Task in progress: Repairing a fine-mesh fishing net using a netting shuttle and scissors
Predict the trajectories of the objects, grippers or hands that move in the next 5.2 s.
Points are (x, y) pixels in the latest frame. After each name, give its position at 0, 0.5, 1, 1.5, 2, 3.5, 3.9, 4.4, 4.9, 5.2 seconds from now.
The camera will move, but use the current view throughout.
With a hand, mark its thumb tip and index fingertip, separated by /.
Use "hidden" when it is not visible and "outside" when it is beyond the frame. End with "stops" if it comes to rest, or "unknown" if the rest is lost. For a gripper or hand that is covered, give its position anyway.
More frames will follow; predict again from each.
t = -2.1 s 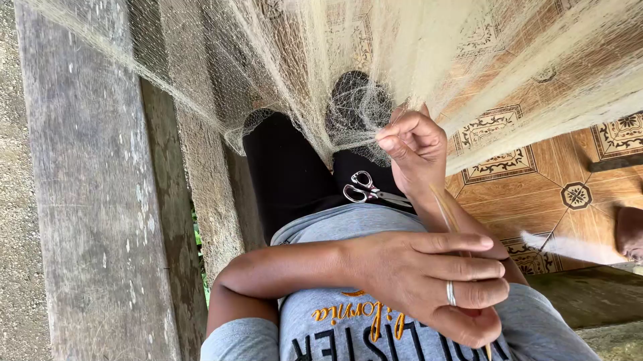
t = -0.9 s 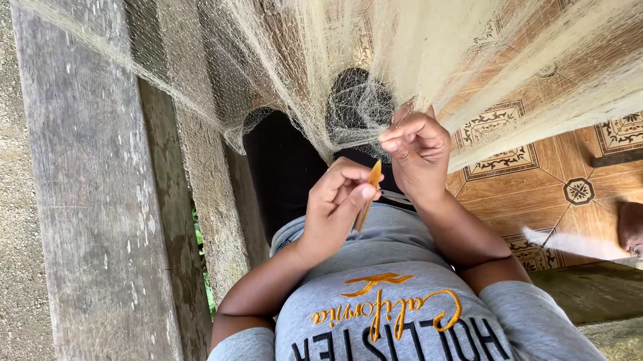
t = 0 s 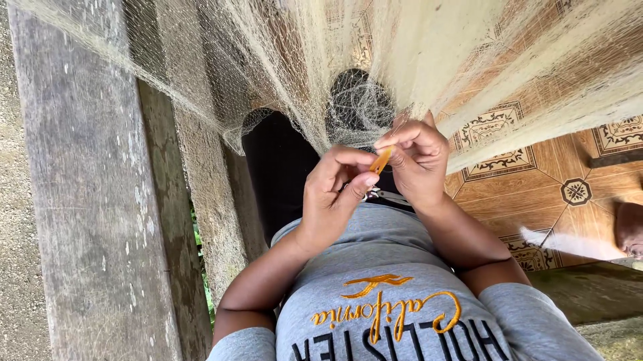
orange netting shuttle: (377, 168) (377, 173) (366, 197) (375, 176) (363, 172) (338, 187) (322, 200) (295, 220) (345, 213) (355, 192)
left hand: (372, 174)/(372, 156) (372, 186)/(355, 173) (370, 188)/(350, 182) (371, 186)/(358, 162) (359, 176)/(370, 160) (360, 186)/(337, 182) (342, 184)/(326, 201) (314, 199)/(296, 222) (353, 201)/(340, 213) (359, 186)/(350, 198)
right hand: (382, 149)/(384, 146) (381, 150)/(386, 146) (382, 150)/(388, 147) (375, 152)/(379, 146) (365, 151)/(369, 148) (372, 154)/(377, 152) (376, 153)/(382, 152) (378, 151)/(381, 149) (383, 145)/(388, 143) (379, 146)/(387, 143)

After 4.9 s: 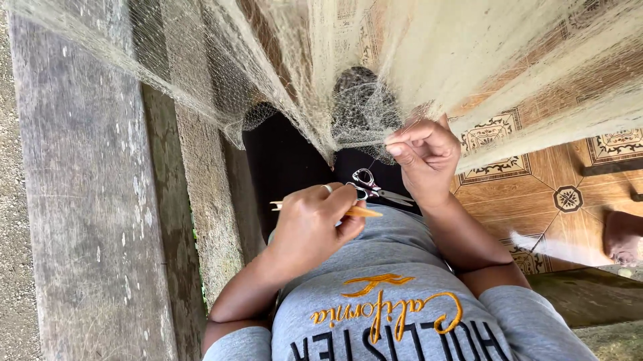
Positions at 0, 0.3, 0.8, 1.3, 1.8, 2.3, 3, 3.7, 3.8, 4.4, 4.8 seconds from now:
orange netting shuttle: (350, 211) (358, 190) (361, 161) (357, 162) (354, 160) (358, 157) (376, 158) (402, 159) (411, 178) (415, 227) (394, 205)
pale fine-mesh fishing net: (376, 78) (377, 78) (379, 77) (379, 77) (381, 78) (387, 76) (392, 76) (396, 76) (389, 77) (381, 77) (381, 76)
left hand: (358, 199)/(344, 211) (363, 184)/(353, 196) (364, 158)/(352, 167) (363, 160)/(352, 160) (351, 172)/(364, 152) (347, 163)/(357, 154) (364, 162)/(368, 161) (399, 157)/(421, 174) (431, 208)/(439, 230) (446, 297)/(463, 300) (391, 199)/(404, 189)
right hand: (389, 143)/(394, 142) (386, 145)/(393, 142) (379, 148)/(389, 146) (391, 140)/(396, 137) (397, 145)/(401, 141) (390, 148)/(395, 146) (386, 156)/(392, 155) (389, 156)/(391, 160) (382, 159)/(391, 154) (396, 150)/(405, 145) (395, 145)/(400, 146)

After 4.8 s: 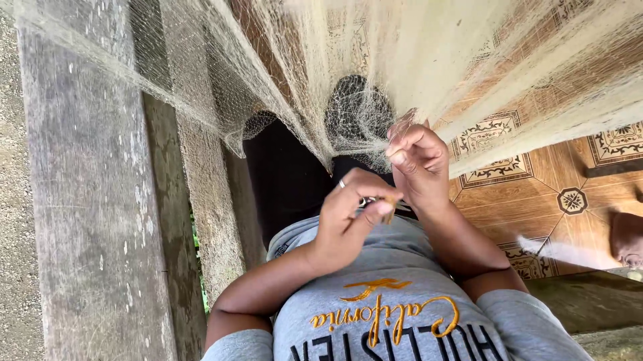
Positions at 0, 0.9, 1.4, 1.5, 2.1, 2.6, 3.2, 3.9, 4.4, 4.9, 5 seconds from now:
orange netting shuttle: (388, 210) (387, 204) (387, 204) (389, 206) (389, 209) (387, 207) (372, 195) (287, 237) (327, 186) (347, 184) (353, 185)
left hand: (385, 203)/(397, 194) (385, 183)/(386, 166) (386, 187)/(386, 170) (386, 188)/(387, 173) (387, 191)/(389, 174) (386, 187)/(388, 170) (365, 186)/(347, 145) (265, 265)/(269, 261) (350, 194)/(346, 158) (376, 184)/(365, 149) (381, 189)/(375, 164)

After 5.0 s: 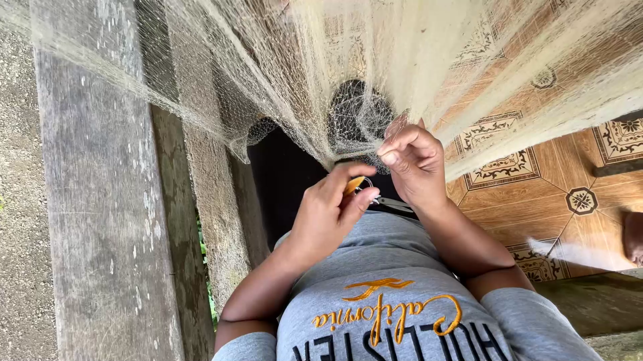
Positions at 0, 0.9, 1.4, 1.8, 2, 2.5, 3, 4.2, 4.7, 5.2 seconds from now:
orange netting shuttle: (351, 187) (364, 186) (360, 180) (362, 170) (363, 171) (364, 172) (365, 183) (363, 186) (371, 168) (367, 163)
left hand: (377, 190)/(372, 165) (373, 187)/(368, 191) (369, 177)/(361, 183) (370, 169)/(363, 173) (370, 169)/(364, 172) (372, 171)/(365, 172) (378, 180)/(370, 183) (378, 182)/(367, 181) (359, 176)/(367, 163) (358, 170)/(364, 160)
right hand: (382, 154)/(386, 152) (381, 156)/(384, 155) (374, 158)/(377, 156) (377, 156)/(383, 152) (375, 159)/(382, 152) (378, 163)/(385, 155) (381, 153)/(385, 151) (389, 150)/(394, 146) (390, 157)/(399, 153) (385, 160)/(395, 159)

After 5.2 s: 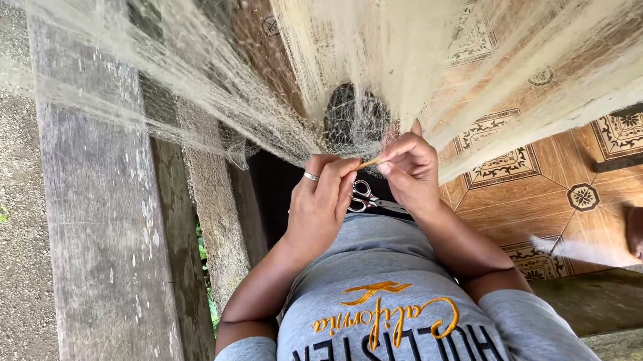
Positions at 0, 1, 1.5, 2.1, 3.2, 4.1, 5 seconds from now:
orange netting shuttle: (360, 166) (361, 169) (359, 174) (352, 171) (360, 231) (336, 186) (285, 171)
left hand: (351, 174)/(357, 163) (351, 174)/(359, 163) (360, 178)/(359, 179) (361, 174)/(383, 168) (353, 254)/(373, 252) (315, 185)/(309, 178) (243, 178)/(241, 178)
right hand: (379, 163)/(389, 162) (380, 165)/(389, 162) (372, 171)/(383, 166) (368, 176)/(381, 167) (373, 163)/(381, 159) (373, 172)/(380, 168) (402, 150)/(404, 141)

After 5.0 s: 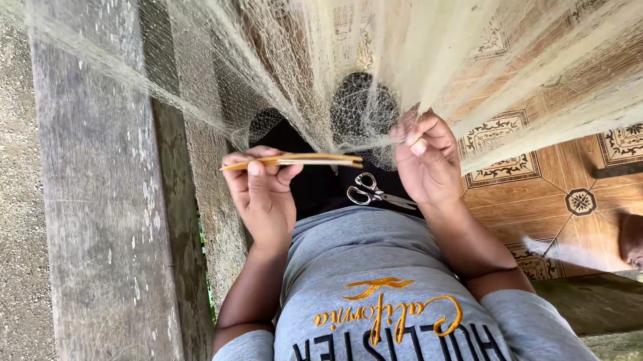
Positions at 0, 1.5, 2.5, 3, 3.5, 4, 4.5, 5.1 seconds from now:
orange netting shuttle: (293, 159) (356, 188) (341, 166) (336, 174) (362, 175) (363, 154) (356, 175) (350, 190)
left hand: (251, 165)/(248, 164) (347, 183)/(358, 172) (316, 164)/(320, 164) (312, 168)/(313, 168) (350, 177)/(360, 167) (356, 160)/(360, 148) (381, 153)/(377, 138) (365, 163)/(371, 162)
right hand: (416, 144)/(419, 135) (386, 154)/(394, 153) (429, 121)/(437, 113) (430, 125)/(440, 116) (401, 134)/(408, 132) (393, 146)/(396, 144) (385, 157)/(392, 151) (388, 160)/(392, 155)

